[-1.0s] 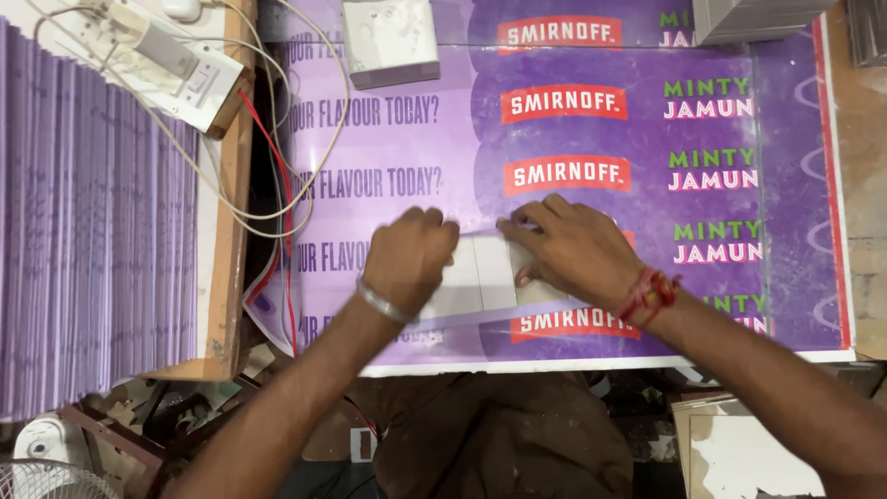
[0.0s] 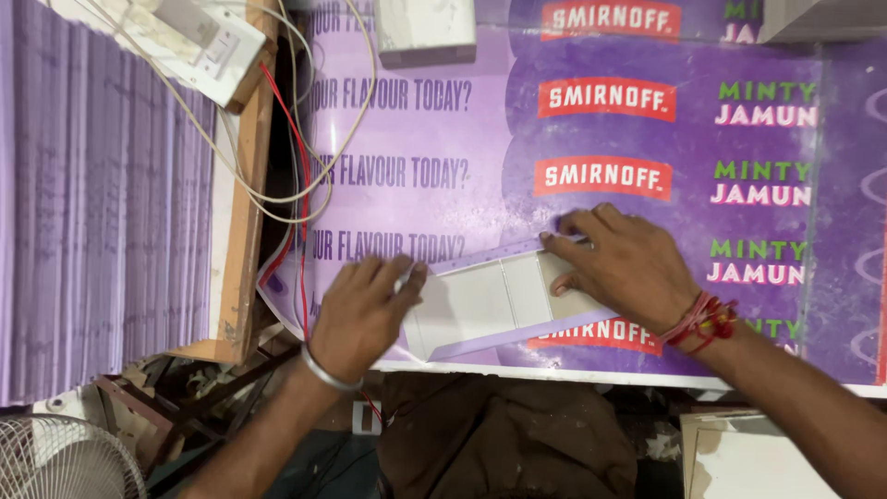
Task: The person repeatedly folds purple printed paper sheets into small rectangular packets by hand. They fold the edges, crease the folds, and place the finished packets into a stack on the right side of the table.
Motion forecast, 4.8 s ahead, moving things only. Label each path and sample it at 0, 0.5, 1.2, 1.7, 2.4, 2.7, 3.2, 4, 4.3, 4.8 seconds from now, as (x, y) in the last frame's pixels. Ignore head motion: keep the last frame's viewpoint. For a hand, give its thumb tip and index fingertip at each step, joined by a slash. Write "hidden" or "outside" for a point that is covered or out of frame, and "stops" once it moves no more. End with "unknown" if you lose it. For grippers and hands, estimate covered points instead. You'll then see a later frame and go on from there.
purple paper cover with cardboard panels: (496, 295) (516, 290) (540, 287) (535, 293) (497, 316) (504, 320) (494, 299) (513, 317) stops
left hand: (424, 300)/(422, 270) (562, 318)/(498, 230) (547, 335)/(472, 249) (534, 335)/(466, 252) (491, 274)/(476, 206) (494, 261)/(481, 191) (511, 183)/(491, 152) (487, 226)/(478, 193) stops
right hand: (556, 292)/(547, 240) (557, 284)/(546, 242) (580, 284)/(601, 226) (552, 304)/(568, 230) (564, 266)/(582, 242) (558, 250)/(585, 231) (564, 238)/(581, 228) (554, 238)/(583, 216) stops

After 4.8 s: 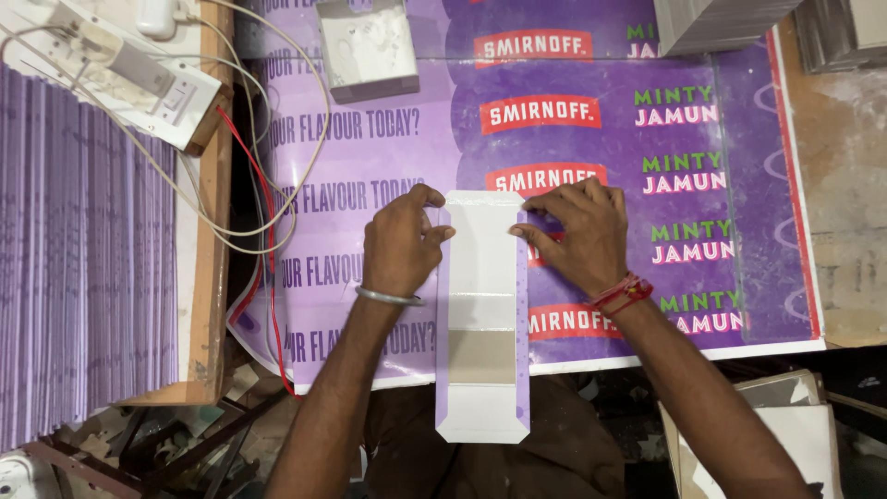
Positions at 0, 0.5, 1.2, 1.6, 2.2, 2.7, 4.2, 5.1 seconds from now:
purple paper cover with cardboard panels: (482, 316) (485, 325) (487, 333) (487, 336) (478, 330) (499, 296) (488, 286) (486, 301)
left hand: (450, 232)/(434, 197) (458, 248)/(447, 209) (494, 271)/(452, 220) (449, 306)/(413, 283) (404, 324)/(439, 304) (470, 278)/(465, 227) (435, 213)/(414, 140) (452, 236)/(441, 198)
right hand: (511, 235)/(532, 211) (502, 250)/(504, 187) (504, 252)/(497, 227) (504, 253)/(505, 225) (555, 311)/(551, 278) (563, 295)/(567, 282) (516, 216)/(525, 185) (500, 236)/(499, 192)

